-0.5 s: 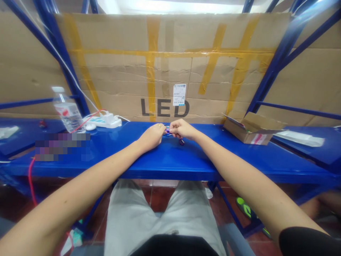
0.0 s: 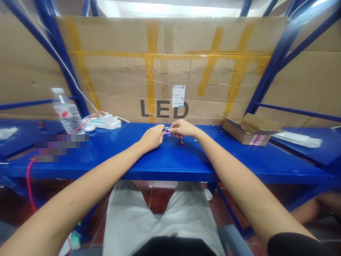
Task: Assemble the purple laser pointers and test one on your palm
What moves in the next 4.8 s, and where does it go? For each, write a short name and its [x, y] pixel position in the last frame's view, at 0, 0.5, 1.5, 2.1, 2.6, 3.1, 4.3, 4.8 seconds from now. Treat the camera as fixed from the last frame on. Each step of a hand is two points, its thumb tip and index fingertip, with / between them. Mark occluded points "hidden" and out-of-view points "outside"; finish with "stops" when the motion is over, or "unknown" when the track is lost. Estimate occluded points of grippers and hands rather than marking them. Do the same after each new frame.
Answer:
purple laser pointer: [167, 132] [165, 132] [162, 137] [162, 137] [159, 132] [161, 133] [162, 131] [164, 129]
purple laser pointer: [181, 143] [180, 142] [171, 137] [168, 139] [165, 134] hidden hidden hidden
left hand: [164, 132]/[164, 133] [164, 133]/[165, 132] [167, 141]/[165, 140] [166, 140]/[162, 141] [157, 132]/[157, 132] [161, 133]/[163, 136] [159, 130]/[160, 128] [163, 130]/[160, 127]
right hand: [169, 131]/[172, 133] [180, 145]/[183, 144] [171, 142]/[169, 141] [169, 142]/[169, 141] [169, 136]/[165, 137] [168, 137]/[162, 139] [167, 133]/[166, 133] [164, 132]/[165, 130]

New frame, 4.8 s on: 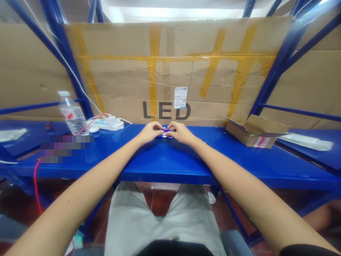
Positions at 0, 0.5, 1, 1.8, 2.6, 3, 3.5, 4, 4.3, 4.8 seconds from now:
left hand: [165, 131]/[162, 129] [150, 116]/[161, 124] stops

